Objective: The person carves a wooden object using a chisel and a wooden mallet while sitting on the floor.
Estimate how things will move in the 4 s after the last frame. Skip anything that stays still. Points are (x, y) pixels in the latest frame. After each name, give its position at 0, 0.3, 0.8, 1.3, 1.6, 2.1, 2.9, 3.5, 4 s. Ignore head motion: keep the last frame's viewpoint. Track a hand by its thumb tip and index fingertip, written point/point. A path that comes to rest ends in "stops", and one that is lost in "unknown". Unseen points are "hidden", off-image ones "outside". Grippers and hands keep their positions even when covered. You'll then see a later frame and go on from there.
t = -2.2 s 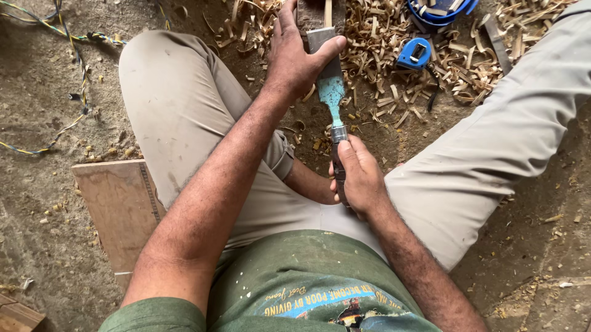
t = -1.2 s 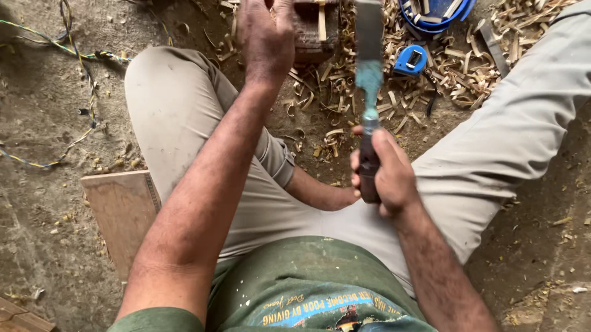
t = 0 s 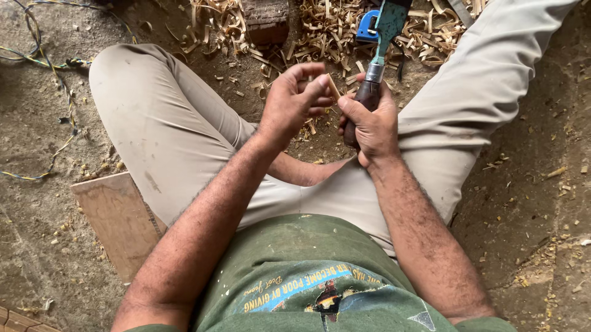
wide chisel with teal blade and dark handle: (379, 57) (366, 61) (365, 68) (325, 103) (309, 108) (305, 109) stops
small pale wooden stick: (333, 88) (327, 86) (278, 9) (280, 14) stops
left hand: (326, 80)/(327, 76) (330, 89)/(326, 84) (279, 18)/(276, 19) (282, 13)/(248, 2) (307, 43)/(250, 12) (303, 43)/(249, 16) stops
right hand: (342, 100)/(359, 78) (333, 106)/(352, 79) (335, 112)/(351, 90) (335, 123)/(323, 124) (320, 132)/(310, 128) (317, 131)/(307, 126) (320, 129)/(305, 131) (315, 133)/(302, 134) (316, 135)/(304, 139)

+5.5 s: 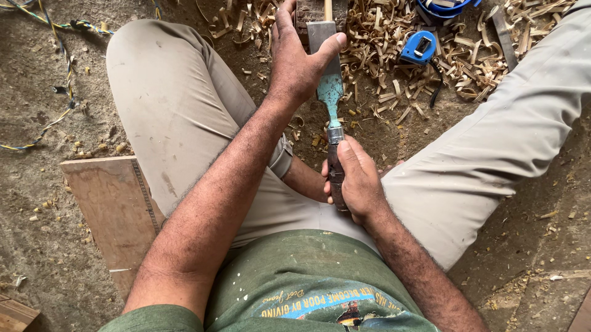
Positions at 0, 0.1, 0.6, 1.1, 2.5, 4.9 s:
wide chisel with teal blade and dark handle: (333, 114) (333, 114) (334, 115) (332, 95) (358, 100) (333, 96)
left hand: (341, 41)/(291, 1) (341, 40)/(291, 1) (345, 31)/outside (342, 13)/outside outside/(286, 1) outside/(299, 8)
right hand: (345, 141)/(329, 136) (345, 141)/(328, 136) (345, 138)/(333, 141) (338, 119)/(326, 127) (362, 127)/(352, 128) (343, 128)/(330, 125)

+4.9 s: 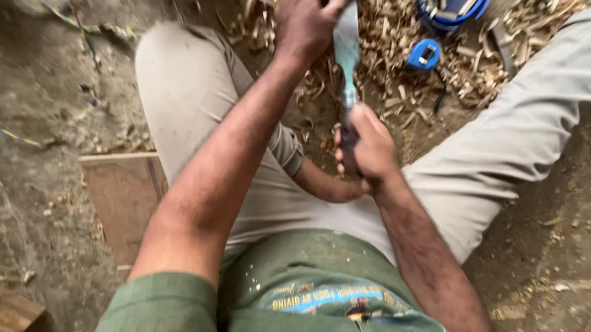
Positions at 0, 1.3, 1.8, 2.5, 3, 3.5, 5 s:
wide chisel with teal blade and dark handle: (349, 83) (375, 122) (382, 124) (369, 126) (348, 125) (345, 126) (392, 134)
small pale wooden stick: hidden (338, 2) (336, 32) (337, 28) (338, 25) (338, 25) (351, 33)
left hand: outside outside/(316, 7) (335, 45)/(338, 39) (339, 21)/(311, 5) (361, 57)/(303, 10) (360, 55)/(303, 11) (359, 45)/(340, 35)
right hand: (359, 112)/(346, 111) (382, 149)/(368, 140) (388, 148)/(370, 144) (376, 160)/(368, 143) (355, 159)/(351, 142) (353, 159)/(348, 143) (380, 166)/(376, 156)

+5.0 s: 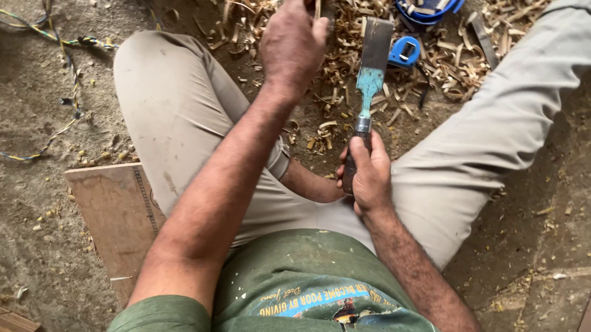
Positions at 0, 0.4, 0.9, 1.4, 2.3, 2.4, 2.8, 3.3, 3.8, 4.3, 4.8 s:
wide chisel with teal blade and dark handle: (366, 106) (394, 85) (398, 87) (354, 81) (345, 107) (340, 108) (334, 106) (335, 105) (328, 104) (327, 96) (318, 87)
small pale wooden stick: (318, 9) (356, 104) (358, 116) (306, 63) (305, 10) stops
left hand: (326, 21)/(307, 12) (351, 113)/(347, 108) (327, 104)/(315, 85) (306, 72)/(305, 72) (325, 27)/(281, 2) (333, 42)/(283, 9) (335, 44)/(277, 6) (337, 42)/(282, 7) (340, 35)/outside (344, 21)/outside (331, 18)/outside
right hand: (355, 139)/(354, 131) (357, 128)/(374, 108) (358, 132)/(375, 109) (347, 142)/(373, 103) (348, 153)/(358, 121) (345, 154)/(354, 122) (338, 154)/(346, 121) (338, 150)/(346, 119) (325, 148)/(338, 116) (322, 139)/(338, 108) (313, 123)/(325, 91)

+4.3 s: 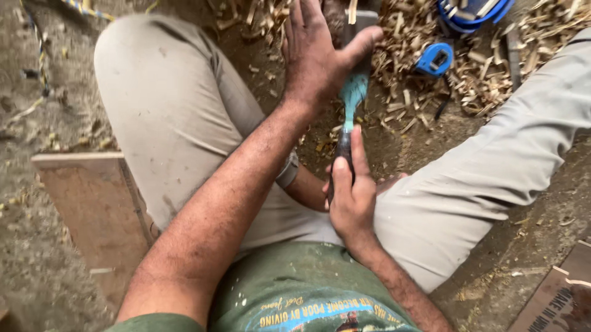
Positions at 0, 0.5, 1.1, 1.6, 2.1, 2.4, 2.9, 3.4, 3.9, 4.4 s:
wide chisel with teal blade and dark handle: (349, 118) (339, 105) (340, 122) (344, 117) (350, 119) (348, 119) (353, 119) (349, 124) (336, 129) (335, 127)
small pale wooden stick: (352, 11) (352, 11) (352, 11) (352, 11) (333, 14) (323, 15) (308, 17) (315, 9) outside outside
left hand: (377, 37)/outside (362, 30)/outside (296, 60)/(268, 37) (309, 60)/(299, 16) (326, 15)/(314, 2) (328, 15)/outside outside/(295, 3) (315, 2)/outside (342, 52)/outside (342, 53)/outside
right hand: (340, 165)/(359, 131) (333, 148)/(349, 113) (342, 160)/(349, 126) (346, 160)/(354, 128) (352, 168)/(359, 135) (348, 168)/(357, 136) (350, 168)/(360, 136) (351, 174)/(357, 140) (343, 179)/(348, 146) (340, 176)/(345, 144)

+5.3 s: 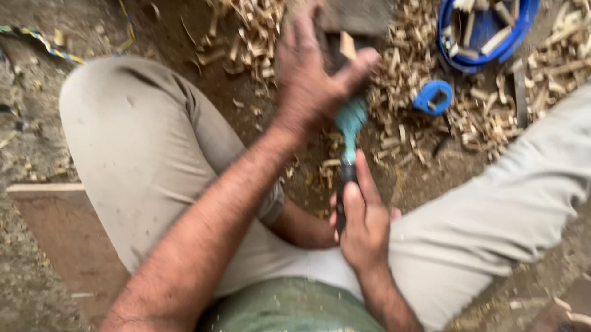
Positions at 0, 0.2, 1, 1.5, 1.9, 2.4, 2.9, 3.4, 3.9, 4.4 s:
wide chisel with teal blade and dark handle: (350, 146) (341, 137) (395, 158) (391, 157) (362, 136) (396, 153) (397, 157) (362, 158) (364, 156) (355, 126)
small pale wooden stick: (347, 44) (347, 44) (347, 44) (332, 55) (334, 51) (348, 59) (357, 51) (366, 56) (366, 56) hidden
left hand: (372, 59)/(310, 0) (363, 51)/outside (347, 39)/(324, 24) (327, 71)/(324, 61) (312, 87)/(303, 79) (350, 66)/(334, 63) (357, 31)/(338, 34) (376, 82)/(317, 26) (388, 77)/(324, 21) (383, 40)/(351, 35)
right hand: (347, 190)/(358, 157) (341, 178)/(351, 145) (399, 198)/(402, 168) (395, 195)/(399, 165) (356, 184)/(368, 149) (389, 196)/(399, 166) (392, 202)/(401, 171) (364, 209)/(373, 175) (360, 205)/(374, 171) (350, 176)/(369, 142)

